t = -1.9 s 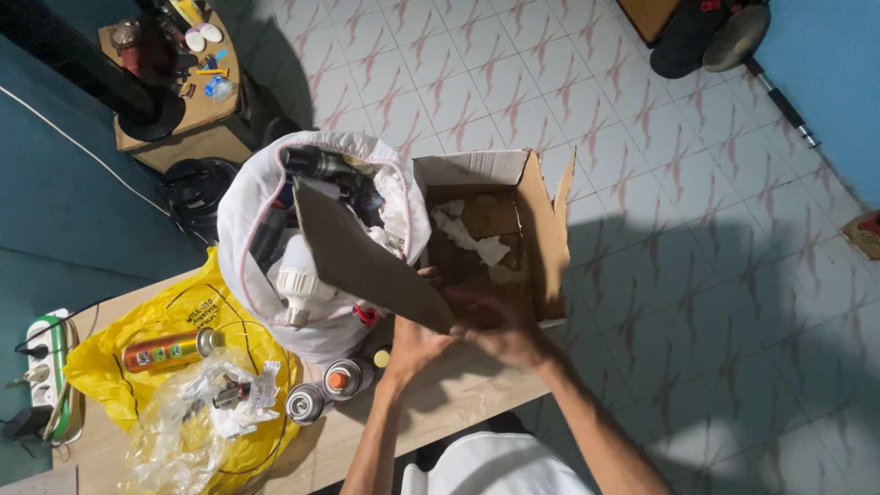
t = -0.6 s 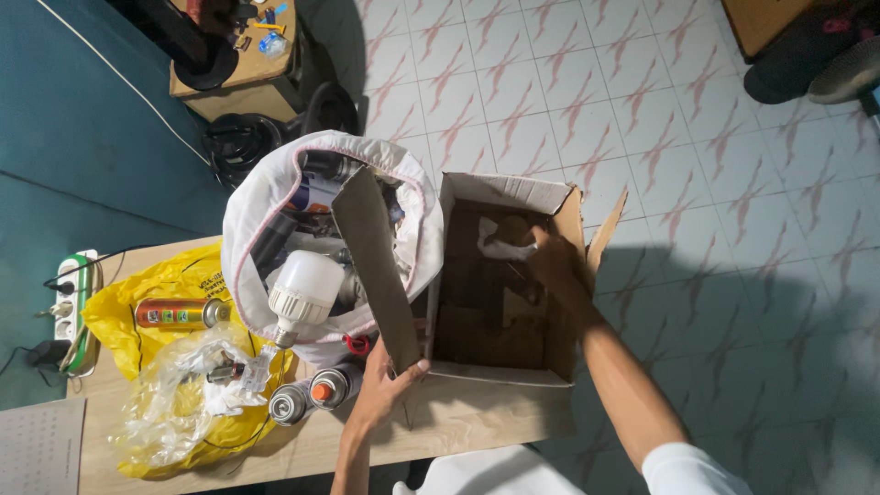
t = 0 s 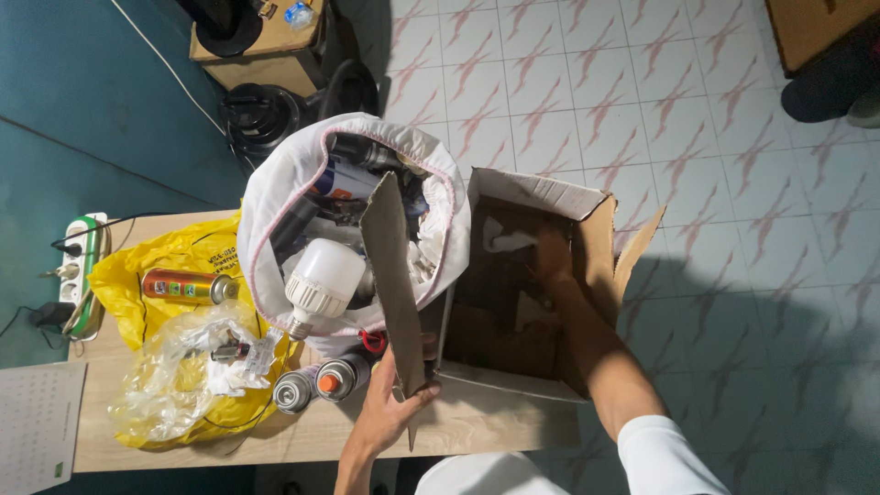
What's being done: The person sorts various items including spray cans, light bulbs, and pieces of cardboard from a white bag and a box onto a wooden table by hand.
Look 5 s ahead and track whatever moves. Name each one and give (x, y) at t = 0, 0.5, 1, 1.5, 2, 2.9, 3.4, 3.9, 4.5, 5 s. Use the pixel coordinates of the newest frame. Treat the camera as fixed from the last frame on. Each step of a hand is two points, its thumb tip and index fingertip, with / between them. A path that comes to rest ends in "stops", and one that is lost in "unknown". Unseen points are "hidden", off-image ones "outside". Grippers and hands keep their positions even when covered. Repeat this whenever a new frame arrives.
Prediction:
torn cardboard flap with red symbols: (393, 282) (402, 282) (395, 289) (320, 245) (312, 246) (231, 244) (228, 195) (229, 161) (226, 196) (215, 199)
open cardboard box: (529, 286) (534, 284) (539, 282) (539, 282) (530, 292) (514, 322) stops
white fabric bag of items: (353, 227) (353, 227) (353, 227) (371, 228) (365, 217) (372, 222) (377, 210) (385, 218) (374, 216) (387, 222)
left hand: (439, 390)/(423, 330) (437, 396)/(416, 330) (433, 398)/(408, 327) (391, 366)/(373, 310) (343, 368)/(327, 295) (275, 307)/(265, 265) (272, 266)/(247, 225) (268, 252)/(233, 205) (288, 279)/(229, 245) (274, 282)/(218, 243)
right hand: (535, 244)/(538, 232) (551, 236)/(562, 236) (526, 267)/(532, 267) (518, 276)/(522, 276) (494, 281)/(496, 283) (423, 242)/(455, 225) (404, 230)/(438, 228) (391, 248)/(402, 259) (382, 259)/(393, 269) (361, 279)/(372, 280)

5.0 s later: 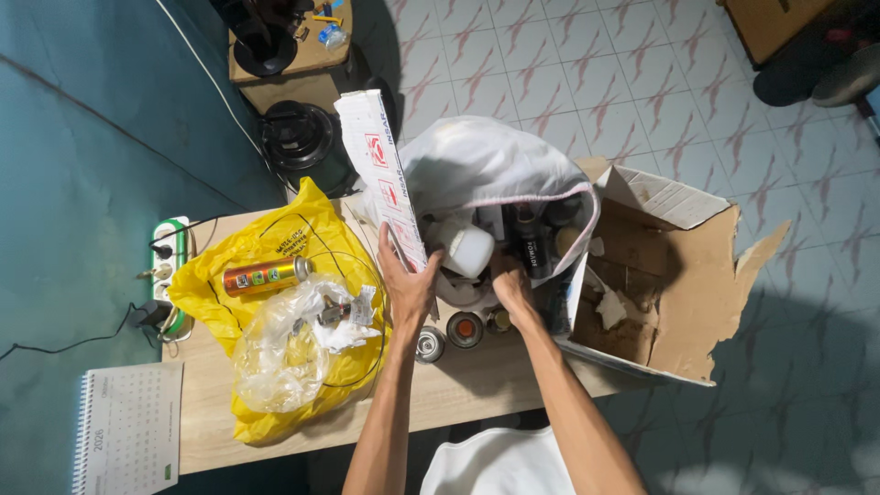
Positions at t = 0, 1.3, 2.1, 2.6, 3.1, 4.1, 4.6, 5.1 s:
torn cardboard flap with red symbols: (382, 179) (396, 212) (332, 254) (294, 295) (243, 339) (262, 353) stops
white fabric bag of items: (495, 203) (501, 203) (469, 226) stops
large white light bulb: (465, 249) (477, 274) (475, 318) (466, 328) (342, 308) (354, 315) (350, 309) (350, 309)
dark bottle with yellow cap: (498, 322) (498, 322) (498, 322) (498, 322) (498, 322) (524, 359) (538, 379) (515, 405)
left hand: (441, 253)/(381, 223) (452, 297)/(389, 254) (384, 321)/(315, 305) (351, 348)/(282, 345) (297, 366)/(232, 380) (459, 422)/(454, 405) (512, 415)/(510, 383) (454, 421)/(452, 395)
right hand: (497, 252)/(494, 257) (485, 300)/(498, 257) (490, 336)/(493, 296) (479, 334)/(477, 301) (346, 325)/(353, 277) (358, 308)/(357, 289) (546, 416)/(536, 381) (532, 433)/(521, 389)

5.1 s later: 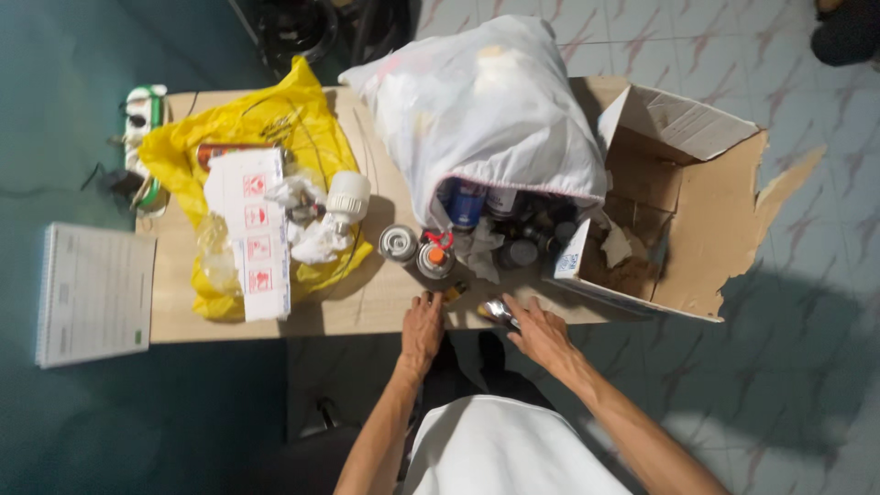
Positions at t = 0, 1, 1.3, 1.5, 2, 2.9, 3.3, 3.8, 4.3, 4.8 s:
open cardboard box: (667, 203) (667, 203) (667, 203) (667, 203) (657, 201) (649, 214) (639, 215) (642, 215) (642, 213) (669, 190)
dark bottle with yellow cap: (499, 312) (384, 283) (383, 273) stops
small amber bottle with black cap: (451, 293) (369, 287) (365, 281) (358, 277) stops
crumpled white paper scraps: (615, 242) (615, 242) (615, 242) (615, 242) (615, 242) (615, 242) (615, 242) (650, 181) (643, 187) (758, 159)
left hand: (437, 320)/(439, 296) (359, 311)/(356, 294) (361, 302)/(353, 292) (377, 318)/(370, 309) (645, 261)/(663, 243) (597, 203)/(599, 195) (597, 206)/(597, 200) (599, 214)/(598, 212) (601, 215)/(597, 215) (696, 200)/(695, 178)
right hand: (512, 338)/(509, 298) (384, 303)/(375, 262) (481, 301)/(479, 290) (607, 280)/(607, 272) (627, 232)/(639, 209) (666, 175)/(669, 166) (655, 174)/(661, 156) (666, 162)/(665, 153) (670, 163)/(669, 156) (682, 152)/(681, 154)

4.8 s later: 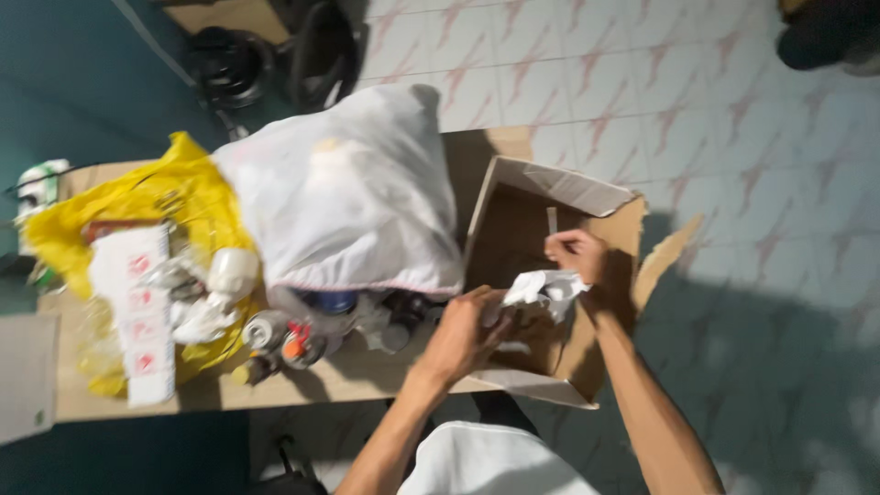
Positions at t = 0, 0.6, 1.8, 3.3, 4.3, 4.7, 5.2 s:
open cardboard box: (550, 279) (550, 279) (550, 279) (537, 260) (518, 263) (519, 280) (530, 277)
pink and white spray can: (265, 331) (265, 331) (265, 331) (265, 331) (264, 320) (267, 317) (279, 314)
crumpled white paper scraps: (542, 292) (138, 288) (205, 256) stops
thin white stick: (553, 223) (239, 300) hidden hidden hidden hidden hidden
left hand: (508, 319)/(509, 293) (85, 325)/(93, 311) (119, 287)/(113, 273) (277, 265)/(278, 222) (256, 351)/(243, 312) (260, 347)/(249, 309) (264, 346)/(248, 308)
right hand: (545, 237)/(547, 237) (239, 321)/(243, 319) (262, 306)/(261, 303) (569, 353)/(603, 342) (406, 346)/(420, 328) (395, 349)/(410, 331) (372, 369)/(377, 339)

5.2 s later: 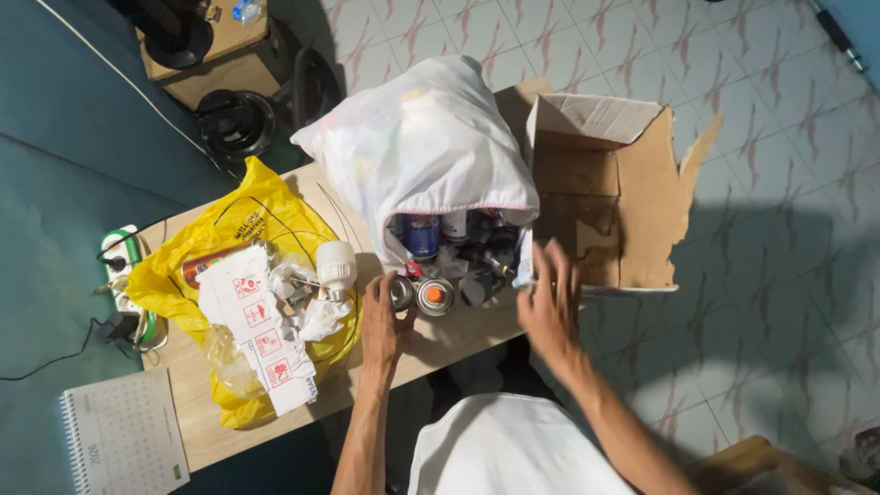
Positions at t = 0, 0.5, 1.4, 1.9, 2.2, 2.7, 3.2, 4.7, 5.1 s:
open cardboard box: (602, 195) (602, 195) (602, 195) (603, 184) (584, 187) (587, 181) (638, 174) (631, 178) (622, 187)
white fabric bag of items: (424, 158) (424, 158) (424, 158) (447, 144) (440, 143) (438, 143) (434, 153) stops
pink and white spray can: (399, 292) (396, 292) (389, 274) stops
small container with gray cap: (474, 290) (465, 314) hidden hidden hidden hidden (478, 293) stops
left hand: (413, 308)/(394, 274) (408, 307)/(389, 271) (535, 301)/(531, 263) (551, 198)/(539, 154) (545, 198)/(529, 155) (558, 193)/(545, 171) (587, 223)/(578, 202) (558, 185)/(565, 165) (592, 217)/(593, 186)
right hand: (523, 293)/(526, 257) (466, 328)/(477, 291) (706, 231)/(737, 222) (663, 214)/(669, 194) (646, 209)/(661, 192) (662, 186)/(668, 173) (696, 201)/(697, 188) (730, 175)/(737, 170) (714, 216)/(716, 227)

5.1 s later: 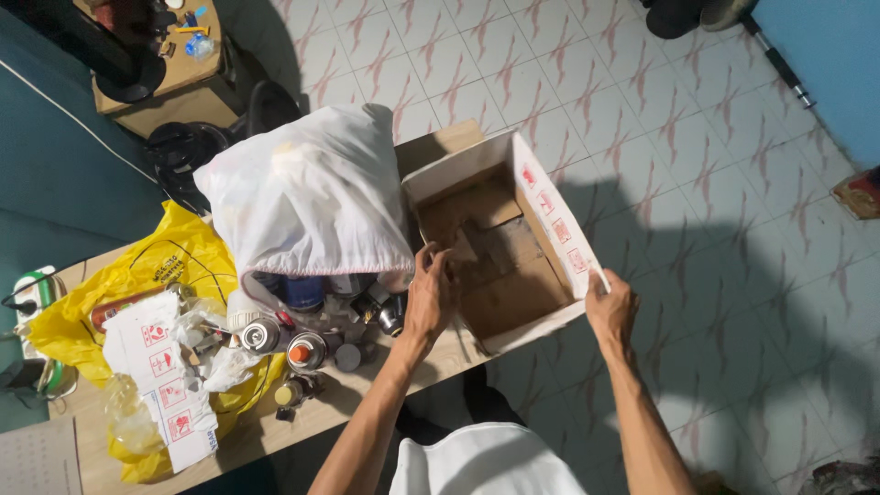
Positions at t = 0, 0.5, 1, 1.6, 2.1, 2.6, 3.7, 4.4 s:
open cardboard box: (502, 241) (485, 233) (494, 235) (489, 246) stops
pink and white spray can: (260, 334) (260, 334) (260, 334) (263, 336) (238, 338) (178, 378) (492, 189) (507, 174)
left hand: (451, 277)/(449, 247) (454, 310)/(431, 266) (446, 331)/(407, 287) (235, 384)/(195, 360) (207, 387)/(164, 356) outside (463, 229)/(436, 167) (517, 218)/(490, 181)
right hand: (592, 272)/(597, 282) (567, 281)/(571, 281) (566, 287)/(595, 264) (266, 406)/(259, 365) (259, 396)/(251, 349) (130, 414)/(142, 379) (471, 198)/(481, 147) (494, 174)/(505, 136)

